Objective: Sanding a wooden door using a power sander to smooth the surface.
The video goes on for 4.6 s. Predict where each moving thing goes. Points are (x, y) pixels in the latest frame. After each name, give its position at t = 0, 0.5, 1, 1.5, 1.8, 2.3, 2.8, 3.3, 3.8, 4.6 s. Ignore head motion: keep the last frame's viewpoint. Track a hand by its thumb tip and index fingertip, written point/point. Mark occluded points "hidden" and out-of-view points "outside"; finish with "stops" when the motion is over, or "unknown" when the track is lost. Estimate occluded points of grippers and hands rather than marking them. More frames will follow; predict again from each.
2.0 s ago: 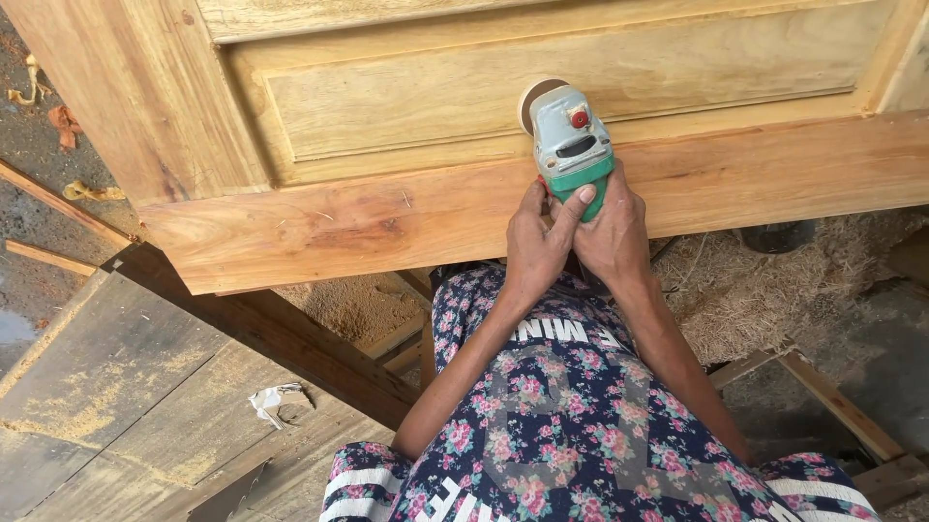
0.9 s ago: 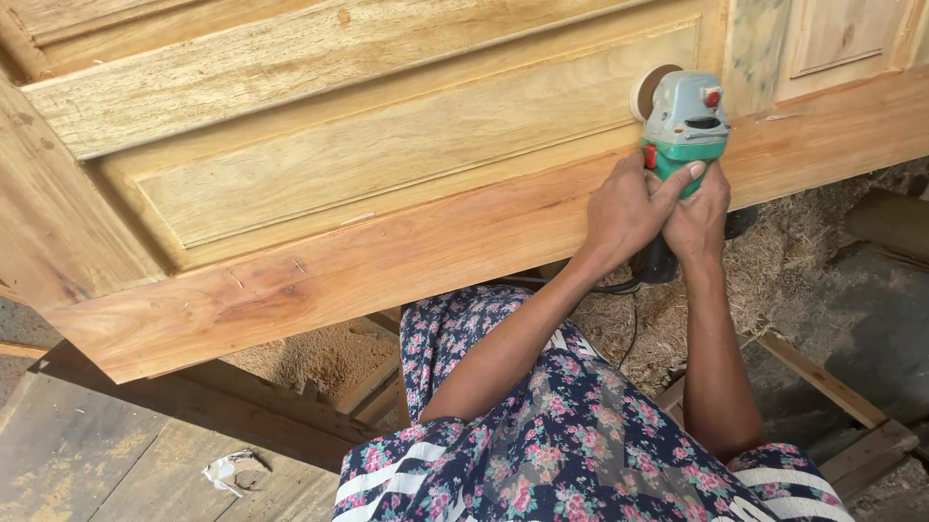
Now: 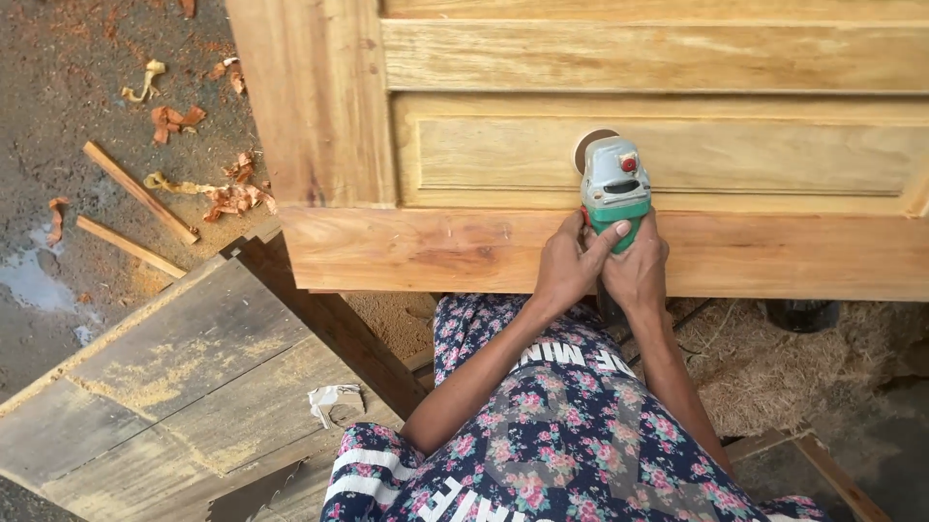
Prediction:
green and silver power sander: (617, 196) (466, 129) (409, 110) (423, 101) (478, 99) (475, 83) (384, 84) (446, 76) (399, 83) (487, 107)
left hand: (624, 227)/(597, 229) (462, 162)/(459, 164) (398, 131)/(409, 138) (410, 123)/(423, 136) (465, 119)/(470, 137) (456, 103)/(466, 122) (374, 108)/(392, 126) (427, 92)/(439, 115) (388, 107)/(404, 126) (479, 128)/(478, 141)
right hand: (589, 230)/(623, 211) (444, 175)/(479, 150) (394, 155)/(427, 127) (407, 144)/(439, 114) (455, 141)/(490, 114) (450, 117)/(482, 103) (370, 127)/(400, 97) (427, 121)/(458, 90) (382, 126)/(417, 96) (461, 147)/(496, 121)

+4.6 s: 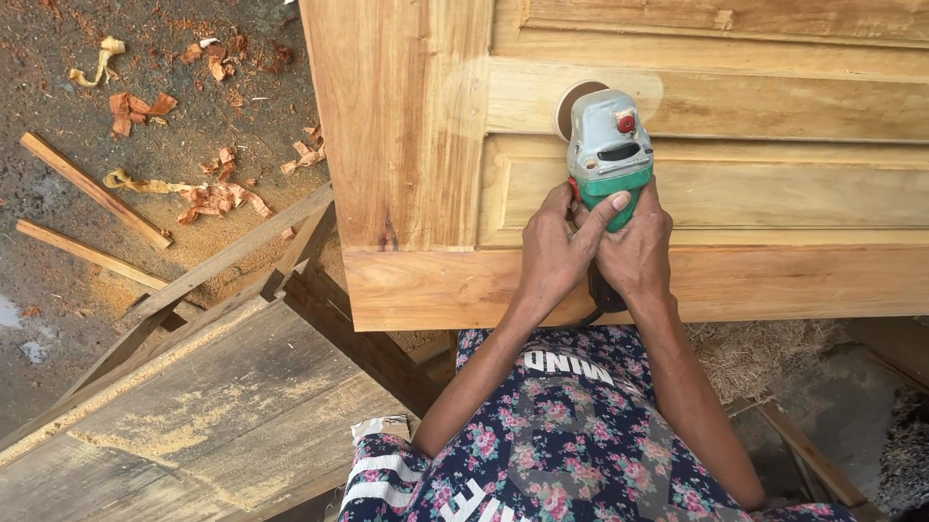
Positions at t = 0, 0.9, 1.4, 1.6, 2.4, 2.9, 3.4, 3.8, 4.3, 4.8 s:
green and silver power sander: (611, 165) (832, 167) outside outside outside outside (812, 146) (658, 141) (732, 148) (923, 159)
left hand: (619, 197)/(587, 193) (863, 200)/(801, 202) outside/(892, 202) outside outside outside (845, 179)/(775, 186) (692, 178)/(660, 168) (757, 179)/(722, 162) outside/(889, 187)
right hand: (577, 204)/(615, 177) (796, 207)/(833, 179) (893, 210)/outside (928, 208)/outside outside outside (775, 185)/(814, 161) (644, 192)/(680, 153) (722, 204)/(747, 159) (911, 202)/outside

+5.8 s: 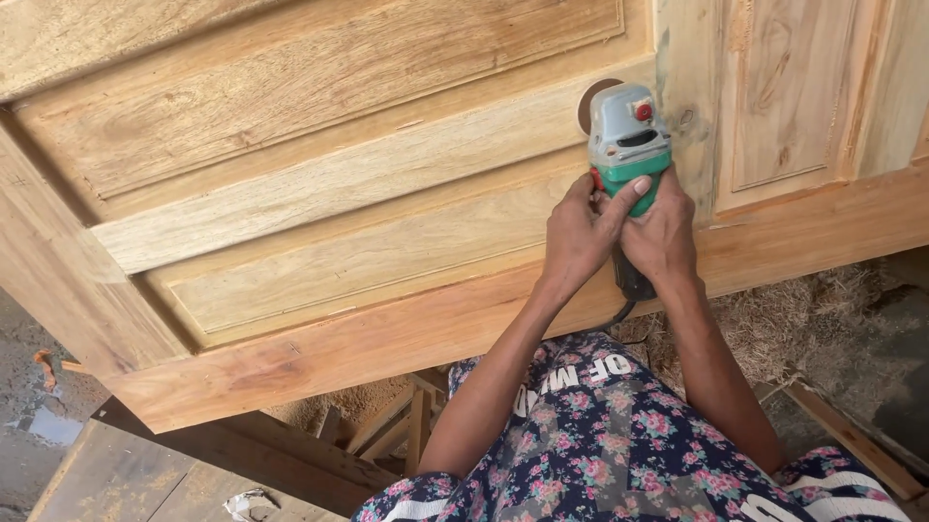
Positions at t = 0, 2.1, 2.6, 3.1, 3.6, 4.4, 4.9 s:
green and silver power sander: (631, 154) (268, 254) (182, 294) (145, 298) (182, 278) (349, 229) (498, 180)
left hand: (643, 185)/(612, 198) (62, 304)/(33, 296) (58, 311)/(30, 305) (47, 311)/(15, 307) (75, 305)/(38, 304) (39, 309)/(3, 308) (66, 309)/(33, 313)
right hand: (601, 190)/(634, 166) (261, 296)/(272, 263) (180, 325)/(191, 296) (141, 331)/(156, 295) (177, 314)/(197, 275) (338, 263)/(363, 238) (481, 217)/(507, 185)

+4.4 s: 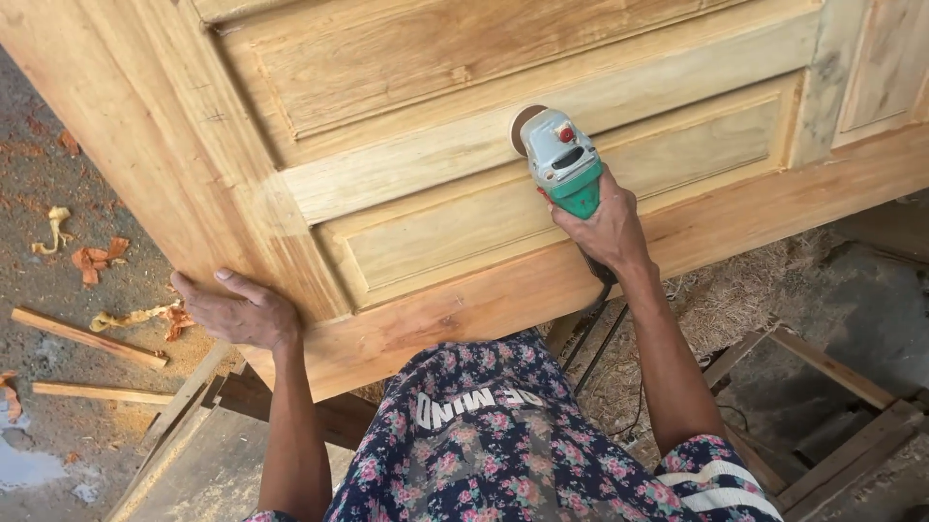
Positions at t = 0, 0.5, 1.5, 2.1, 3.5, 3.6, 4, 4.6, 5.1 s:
green and silver power sander: (568, 170) (700, 121) (844, 89) (744, 95) (373, 132) (394, 120) (486, 95) (436, 112) (325, 147)
left hand: (214, 271)/(168, 272) (226, 274)/(181, 282) (261, 261)/(217, 273) (470, 184)/(430, 157) (379, 152)/(383, 164) (401, 143)/(400, 157) (493, 112)/(480, 134) (435, 138)/(434, 154) (328, 169)/(344, 182)
right hand: (556, 205)/(578, 179) (685, 157)/(702, 127) (810, 122)/(830, 112) (699, 129)/(733, 89) (386, 176)/(402, 133) (400, 168)/(418, 127) (472, 143)/(500, 107) (428, 152)/(454, 127) (337, 189)/(351, 152)

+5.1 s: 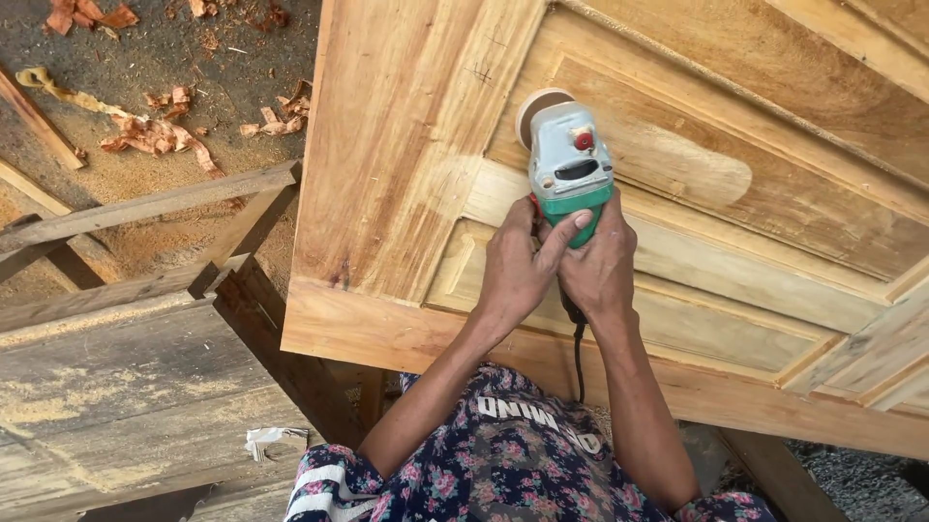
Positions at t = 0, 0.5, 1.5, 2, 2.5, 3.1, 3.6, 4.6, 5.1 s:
green and silver power sander: (572, 181) (702, 212) (627, 160) (763, 217) (848, 254) (916, 289) outside (770, 258) (722, 245)
left hand: (589, 218)/(553, 215) (708, 239)/(655, 232) (647, 197)/(601, 200) (786, 253)/(720, 246) (875, 289)/(798, 280) outside/(866, 306) outside/(892, 318) (798, 298)/(729, 288) (741, 281)/(710, 266)
right hand: (545, 218)/(583, 198) (647, 230)/(686, 224) (591, 201)/(635, 176) (721, 245)/(757, 227) (801, 273)/(831, 265) (872, 296)/(891, 298) (889, 305)/(898, 316) (735, 282)/(762, 274) (705, 284)/(733, 257)

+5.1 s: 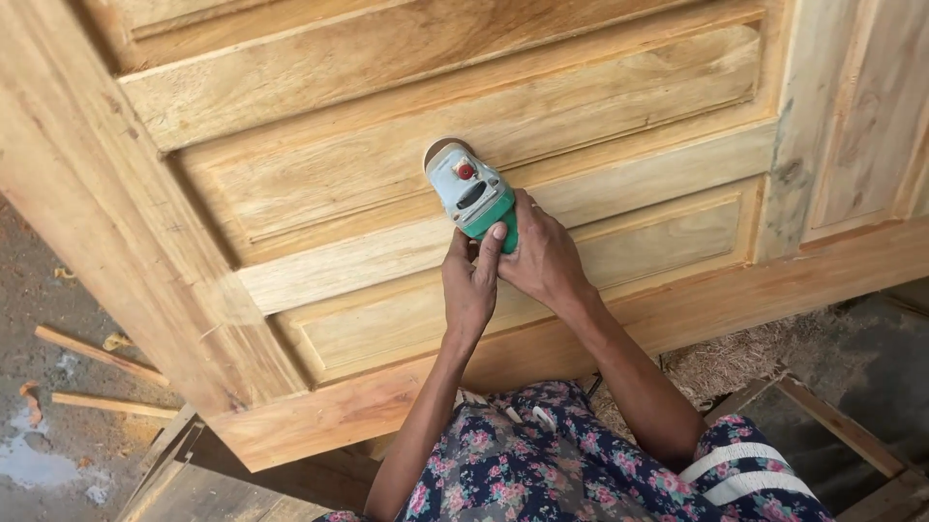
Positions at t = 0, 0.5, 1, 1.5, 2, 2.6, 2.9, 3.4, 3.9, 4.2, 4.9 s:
green and silver power sander: (479, 202) (679, 153) (750, 130) (636, 151) (791, 82) (688, 114) (782, 114) (648, 155) (437, 213) (358, 238) (339, 212)
left hand: (502, 228)/(493, 223) (700, 178)/(655, 190) (777, 161)/(711, 177) (660, 175)/(627, 188) (817, 110)/(743, 136) (711, 141)/(668, 162) (807, 140)/(736, 161) (664, 184)/(622, 207) (441, 249)/(439, 255) (355, 276)/(368, 277) (348, 242)/(360, 239)
right hand: (492, 244)/(507, 202) (655, 196)/(679, 166) (713, 157)/(739, 151) (630, 193)/(652, 161) (749, 119)/(770, 114) (678, 158)/(697, 131) (744, 157)/(763, 142) (614, 189)/(645, 162) (432, 244)/(460, 220) (361, 270)/(386, 242) (353, 261)/(369, 214)

